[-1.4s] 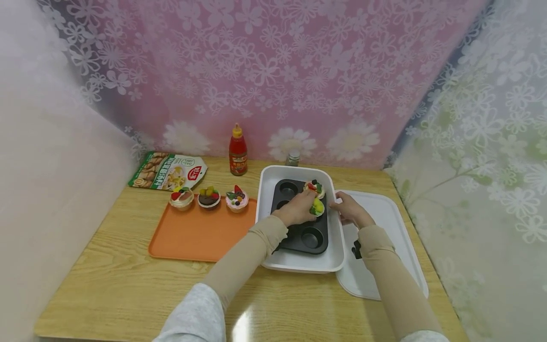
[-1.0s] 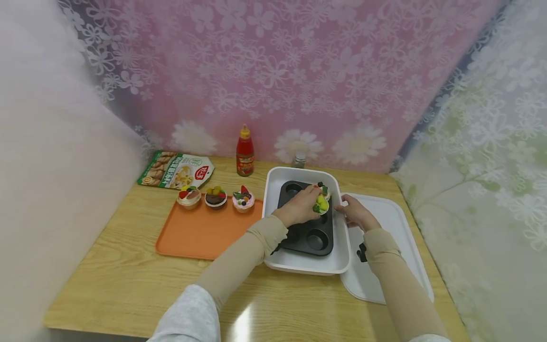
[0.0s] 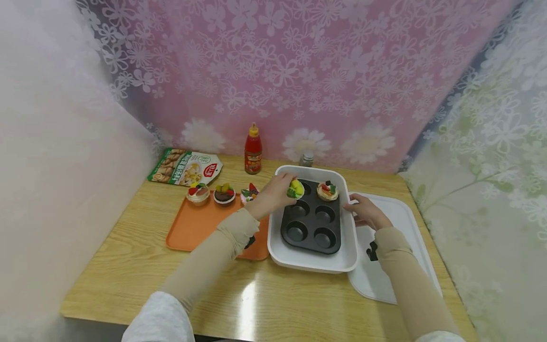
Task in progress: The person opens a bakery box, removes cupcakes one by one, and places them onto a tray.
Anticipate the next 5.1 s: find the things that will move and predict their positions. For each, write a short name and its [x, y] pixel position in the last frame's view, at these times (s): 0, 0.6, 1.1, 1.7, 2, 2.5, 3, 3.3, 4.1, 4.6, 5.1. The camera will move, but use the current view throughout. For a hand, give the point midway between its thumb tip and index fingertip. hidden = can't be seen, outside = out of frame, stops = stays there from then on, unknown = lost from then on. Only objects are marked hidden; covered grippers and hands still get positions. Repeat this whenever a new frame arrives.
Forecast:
cupcake with yellow and green fruit topping: [295, 190] [263, 193] [232, 196] [209, 206] [205, 210] stops
left hand: [303, 189] [273, 190] [243, 194] [219, 204] [214, 208] [215, 210] [216, 208] [226, 191] [308, 163] [328, 174] [335, 187]

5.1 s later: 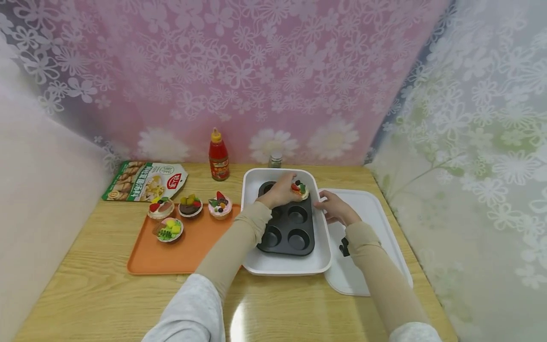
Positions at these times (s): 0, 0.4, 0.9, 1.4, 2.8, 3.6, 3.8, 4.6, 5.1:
cream cupcake with red fruit, dark berries and green leaf: [299, 191] [300, 191] [301, 191] [300, 191] [289, 181] [240, 184] [230, 187] [203, 211] [203, 222]
left hand: [304, 186] [305, 189] [305, 190] [305, 190] [295, 180] [249, 183] [240, 185] [213, 209] [212, 220]

